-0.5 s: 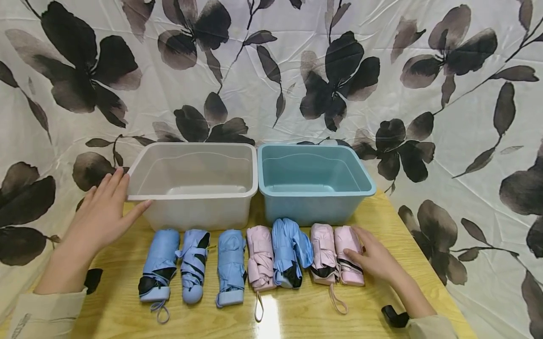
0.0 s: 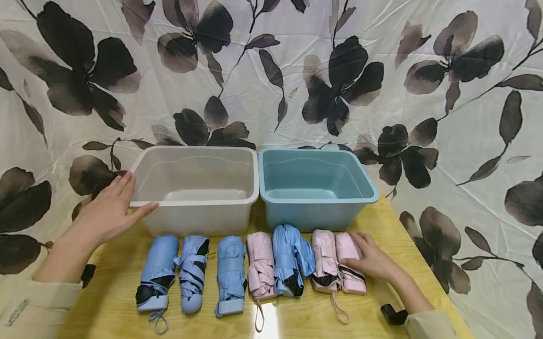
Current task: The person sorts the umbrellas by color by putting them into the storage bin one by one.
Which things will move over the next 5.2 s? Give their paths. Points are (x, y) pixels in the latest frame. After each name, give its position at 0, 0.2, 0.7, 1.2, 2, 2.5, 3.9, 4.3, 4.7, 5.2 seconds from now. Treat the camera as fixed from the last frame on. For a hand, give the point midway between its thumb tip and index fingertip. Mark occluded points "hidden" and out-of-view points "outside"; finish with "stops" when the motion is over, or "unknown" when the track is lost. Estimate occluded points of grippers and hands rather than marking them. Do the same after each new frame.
pink folded umbrella with black stripes: (350, 263) (350, 263) (351, 264) (360, 258) (350, 196) (315, 157) (274, 185) (272, 190) (274, 190) (283, 193)
right hand: (336, 243) (335, 243) (335, 245) (349, 238) (345, 179) (310, 140) (265, 177) (263, 185) (262, 183) (264, 177)

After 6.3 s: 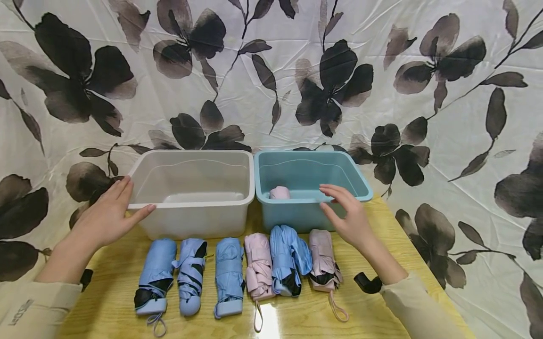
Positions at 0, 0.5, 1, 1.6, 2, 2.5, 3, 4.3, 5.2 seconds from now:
pink folded umbrella with black lining: (322, 259) (322, 259) (322, 259) (320, 259) (321, 259) (325, 257) (325, 248) (328, 155) (303, 171)
right hand: (312, 197) (322, 230) (318, 235) (308, 238) (311, 238) (318, 238) (319, 232) (328, 142) (296, 158)

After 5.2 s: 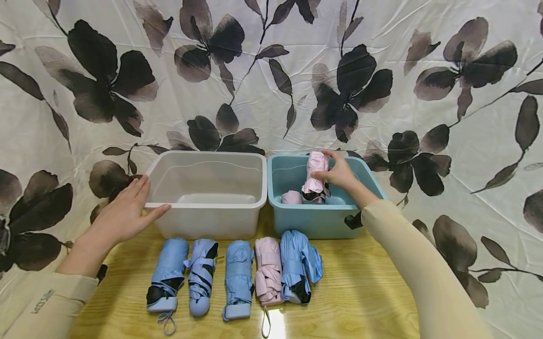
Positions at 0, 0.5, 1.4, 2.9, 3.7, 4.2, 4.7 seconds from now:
pink folded umbrella with black lining: (316, 176) (312, 186) (306, 195) stops
right hand: (309, 162) (302, 177) (300, 193) (311, 175) (315, 223) (288, 242) (281, 244)

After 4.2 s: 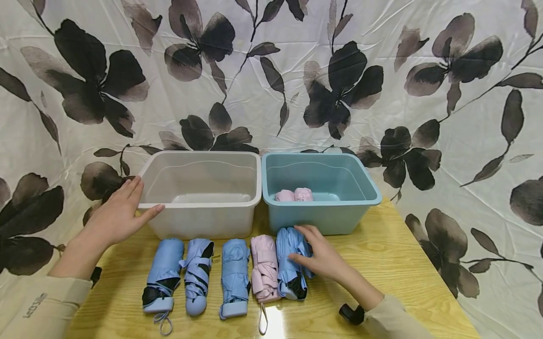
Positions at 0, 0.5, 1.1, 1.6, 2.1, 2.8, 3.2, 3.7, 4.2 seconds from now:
loosely folded blue umbrella: (292, 263) (290, 262) (291, 262) (293, 258) (284, 229) (246, 170) (222, 164) (210, 175) (202, 190)
right hand: (283, 239) (276, 241) (278, 242) (283, 238) (277, 212) (240, 155) (214, 150) (204, 162) (198, 186)

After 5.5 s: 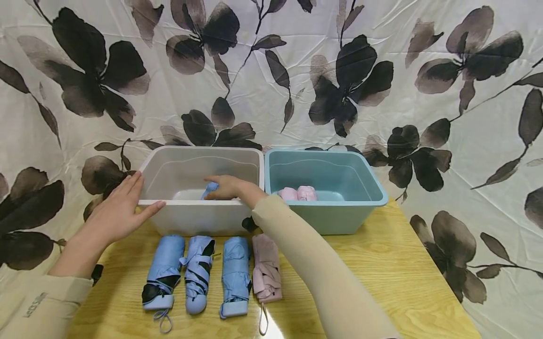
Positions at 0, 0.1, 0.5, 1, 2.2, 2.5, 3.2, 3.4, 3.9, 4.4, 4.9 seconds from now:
plain pink folded umbrella: (266, 268) (266, 268) (266, 268) (266, 268) (266, 267) (264, 269) (267, 269) (268, 270) (269, 267) (280, 248) (304, 221)
right hand: (198, 186) (197, 184) (200, 174) (223, 181) (254, 249) (250, 249) (257, 250) (257, 251) (260, 250) (274, 234) (302, 210)

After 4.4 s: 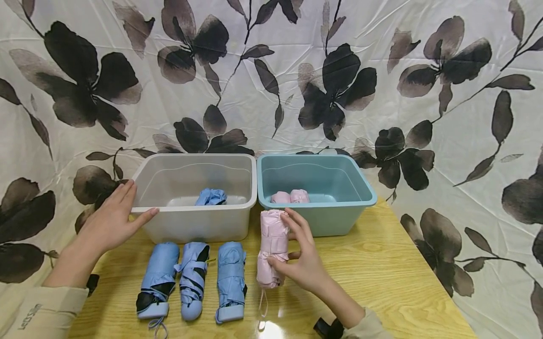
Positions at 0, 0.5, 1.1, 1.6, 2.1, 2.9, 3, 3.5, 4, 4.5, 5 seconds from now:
plain pink folded umbrella: (272, 249) (296, 222) (323, 180) (329, 165) (323, 182) (315, 193) stops
right hand: (267, 236) (294, 211) (323, 170) (323, 153) (314, 171) (308, 192) (309, 194) (307, 193) (312, 177) (344, 179) (348, 183)

